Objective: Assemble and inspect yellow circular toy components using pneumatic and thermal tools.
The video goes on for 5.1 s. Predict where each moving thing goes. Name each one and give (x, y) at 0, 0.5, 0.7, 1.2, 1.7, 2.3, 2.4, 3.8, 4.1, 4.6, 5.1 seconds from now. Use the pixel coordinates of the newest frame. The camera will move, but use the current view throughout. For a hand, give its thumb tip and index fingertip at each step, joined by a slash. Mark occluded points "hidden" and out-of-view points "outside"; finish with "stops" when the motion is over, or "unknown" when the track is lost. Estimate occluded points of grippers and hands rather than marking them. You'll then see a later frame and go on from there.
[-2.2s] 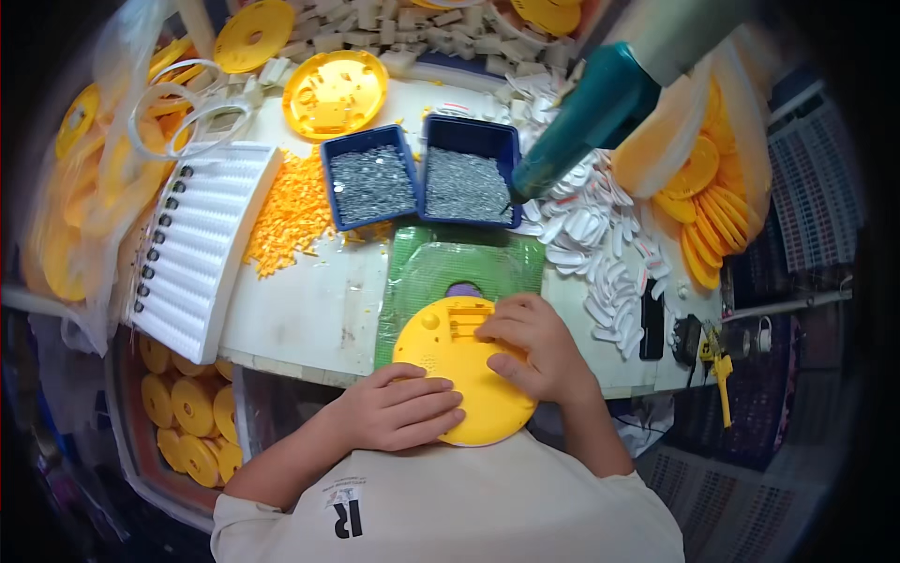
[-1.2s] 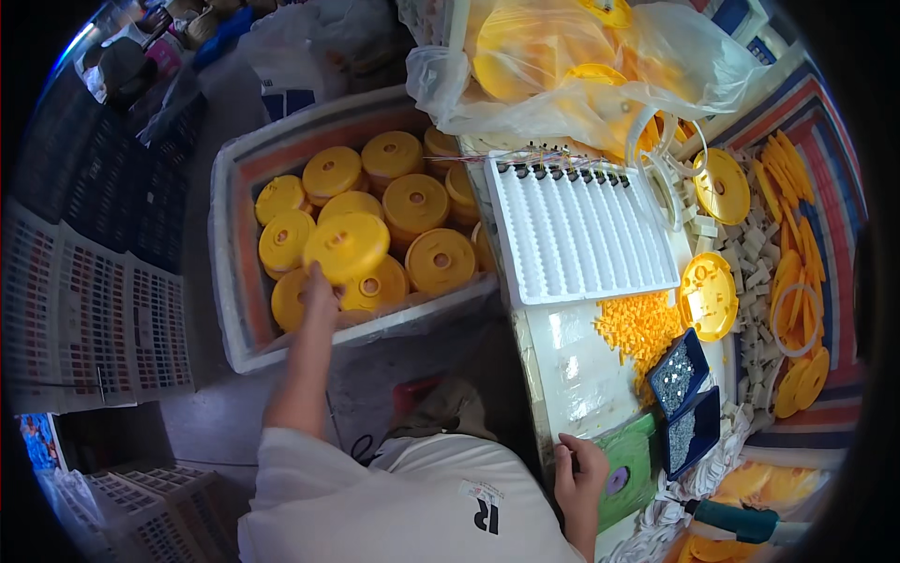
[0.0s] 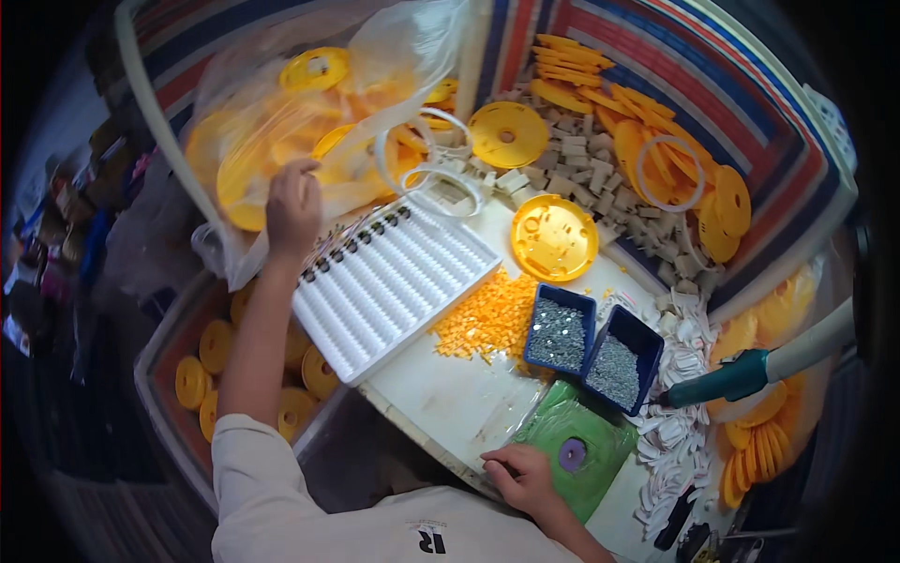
yellow round toy base with motor and wires: hidden hidden hidden (337, 162) (298, 95) (559, 469) stops
left hand: (307, 175)/(313, 165) (324, 166)/(318, 154) (330, 166)/(320, 153) (321, 153)/(311, 151) (259, 74)/(257, 73) (467, 456)/(474, 444) (467, 454)/(473, 440) (502, 459)/(530, 442) (502, 457)/(529, 440) (504, 454)/(530, 437) (511, 452)/(526, 439)
right hand: (487, 465)/(486, 460) (486, 468)/(482, 462) (484, 467)/(481, 462) (478, 465)/(476, 460) (480, 468)/(478, 460) (603, 466)/(602, 448) (607, 468)/(605, 451) outside outside (601, 491)/(629, 473) (564, 478)/(572, 474)

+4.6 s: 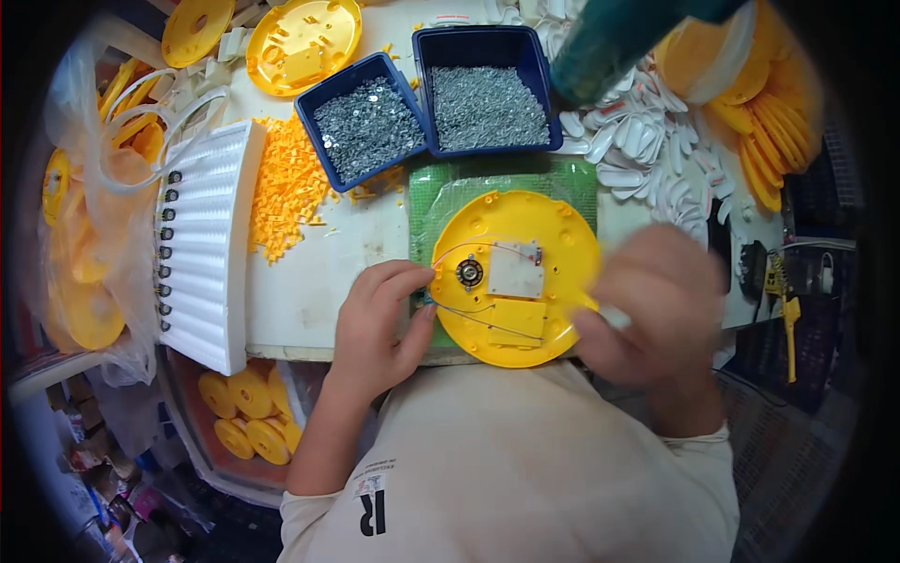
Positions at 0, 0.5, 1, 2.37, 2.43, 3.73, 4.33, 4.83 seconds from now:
left hand: (422, 309)/(427, 275) (428, 301)/(424, 280) (431, 289)/(418, 270) (433, 293)/(460, 265) (433, 297)/(465, 269) unknown
right hand: (561, 319)/(588, 277) (526, 287)/(533, 277) (459, 323)/(449, 286) (522, 291)/(518, 243) (522, 292)/(517, 244) (584, 145)/(586, 132) (533, 191)/(526, 176) (548, 202)/(545, 183)

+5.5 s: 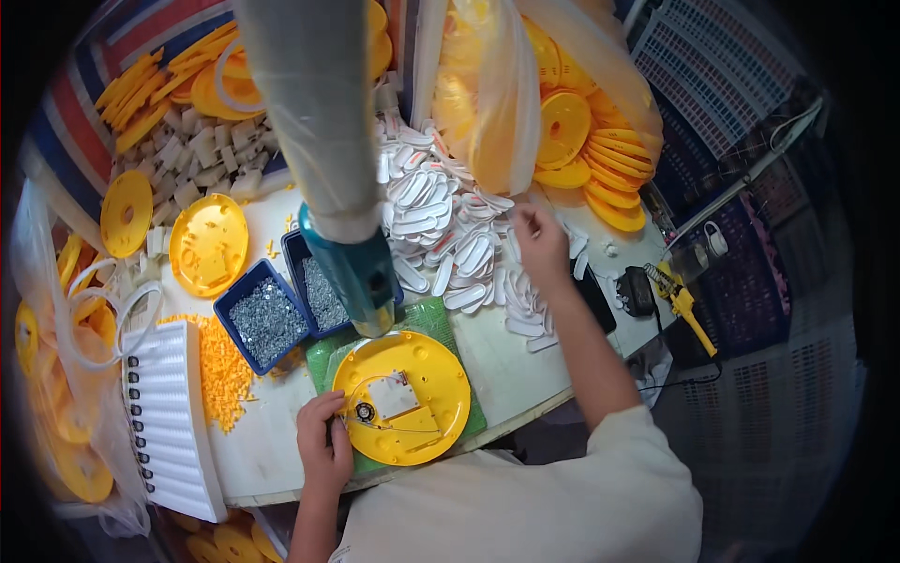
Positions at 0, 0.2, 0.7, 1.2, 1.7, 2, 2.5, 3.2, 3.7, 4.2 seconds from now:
yellow round toy base with motor and wires: (401, 397) (398, 398) (400, 402) (401, 398) (357, 395) stops
yellow round cover with center hole: (560, 129) (556, 127) (568, 122) (614, 136) (386, 461) (289, 439) (348, 438) (319, 435) (326, 460) (313, 441)
white plastic ring: (138, 318) (138, 318) (138, 318) (138, 318) (138, 318) (138, 318) (146, 312) (340, 422) (373, 420) (368, 437)
left hand: (332, 423)/(339, 404) (331, 423)/(337, 404) (342, 421)/(348, 404) (332, 421)/(336, 405) (405, 470)/(394, 408) (265, 426)/(266, 386) (126, 334)/(123, 348) (254, 430)/(249, 419) (268, 422)/(316, 391) (245, 443)/(287, 405)
right hand: (514, 221)/(516, 215) (537, 170)/(545, 163) (548, 124)/(551, 112) (660, 124)/(659, 122) (473, 429)/(452, 349) (435, 432)/(407, 380) (448, 394)/(416, 370) (415, 378)/(385, 366) (424, 369)/(396, 334) (408, 362)/(401, 345)

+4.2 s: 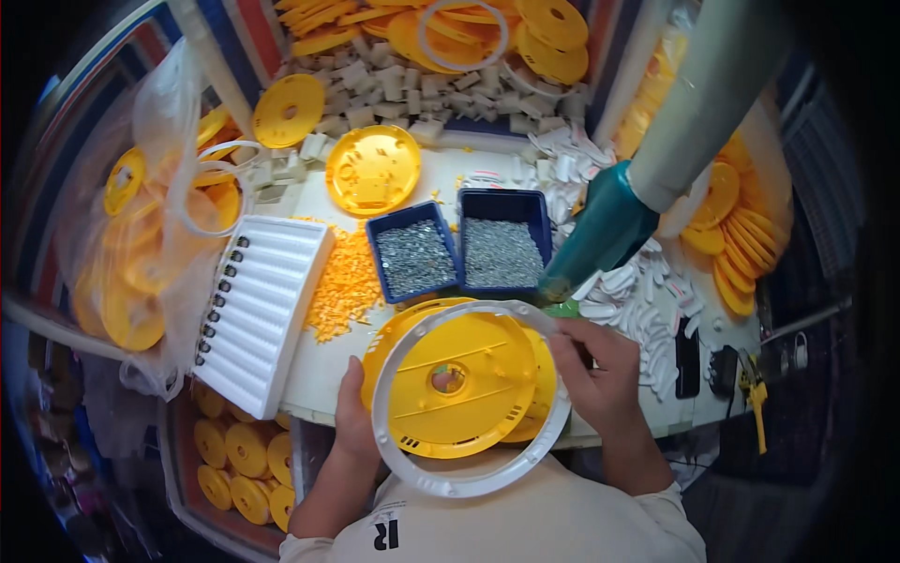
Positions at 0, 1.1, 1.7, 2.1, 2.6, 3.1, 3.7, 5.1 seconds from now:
yellow round toy base with motor and wires: (534, 387) (534, 387) (534, 387) (515, 387) (495, 386) (509, 382) (521, 380) (507, 366)
yellow round cover with center hole: (449, 377) (469, 378) (473, 390) (524, 377) (533, 372) (521, 376) (521, 376) hidden
white plastic ring: (472, 398) (468, 381) (473, 391) (526, 378) hidden hidden hidden hidden
left hand: (348, 358)/(405, 340) (388, 355)/(400, 341) (398, 361)/(411, 370) (433, 357)/(447, 339) (458, 374)/(455, 349) (452, 375)/(459, 347) (471, 370)/(469, 343) (460, 414)/(474, 404)
right hand: (553, 343)/(554, 325) (544, 375)/(528, 365) (547, 352)/(533, 344) (547, 375)/(519, 373) (532, 384)/(550, 373) (520, 385)/(533, 360) (524, 385)/(534, 361) (548, 336)/(551, 325)

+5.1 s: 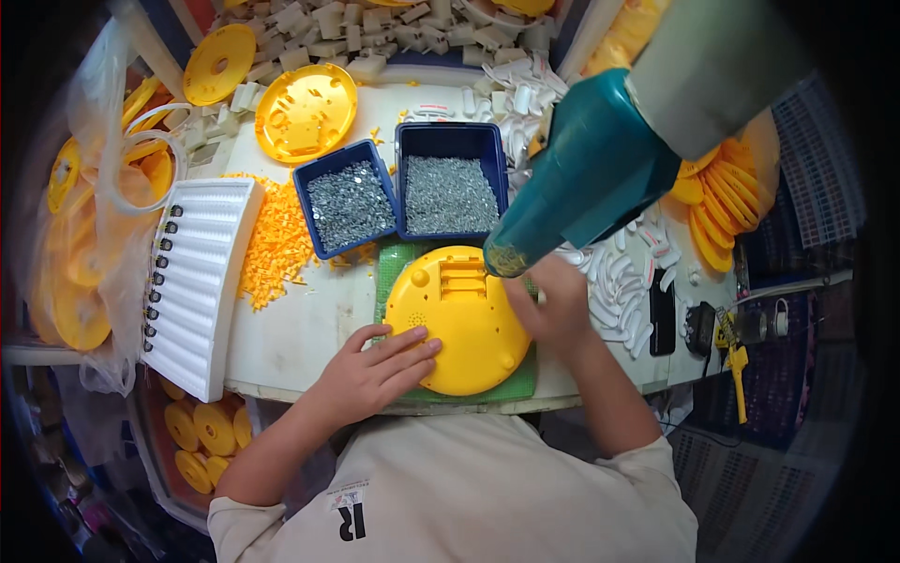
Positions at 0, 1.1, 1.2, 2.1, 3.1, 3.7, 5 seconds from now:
left hand: (410, 377)/(424, 365) (429, 211)/(428, 204) (428, 227)/(427, 219) (422, 356)/(425, 344) (434, 210)/(427, 203) (421, 250)/(421, 244) (420, 203)/(416, 193)
right hand: (504, 286)/(507, 274) (509, 292)/(507, 281) (502, 309)/(498, 298) (480, 210)/(479, 193) (512, 252)/(512, 248) (511, 256)/(500, 248) (544, 292)/(547, 288)

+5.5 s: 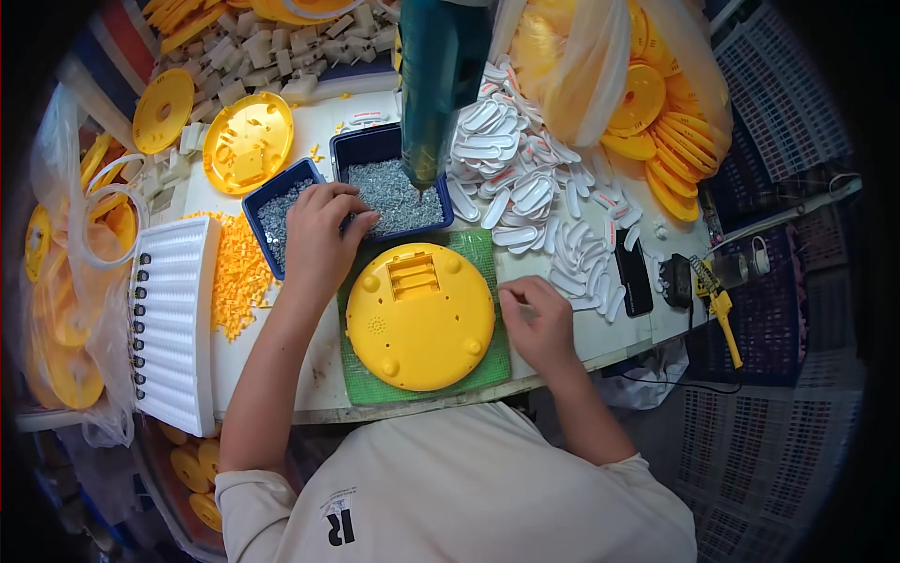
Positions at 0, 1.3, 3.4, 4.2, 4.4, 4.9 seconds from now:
teal hanging power screwdriver: (439, 77) (439, 77) (439, 77) (543, 224) (525, 244) (530, 256)
left hand: (369, 219)/(359, 213) (356, 338)/(353, 313) (400, 395)/(395, 387) (436, 292)/(416, 250) (440, 292)/(416, 246) (440, 293)/(407, 244)
right hand: (505, 295)/(504, 289) (508, 278)/(515, 272) (506, 177)/(478, 116) (486, 273)/(467, 208) (525, 291)/(461, 206) (588, 256)/(463, 230)

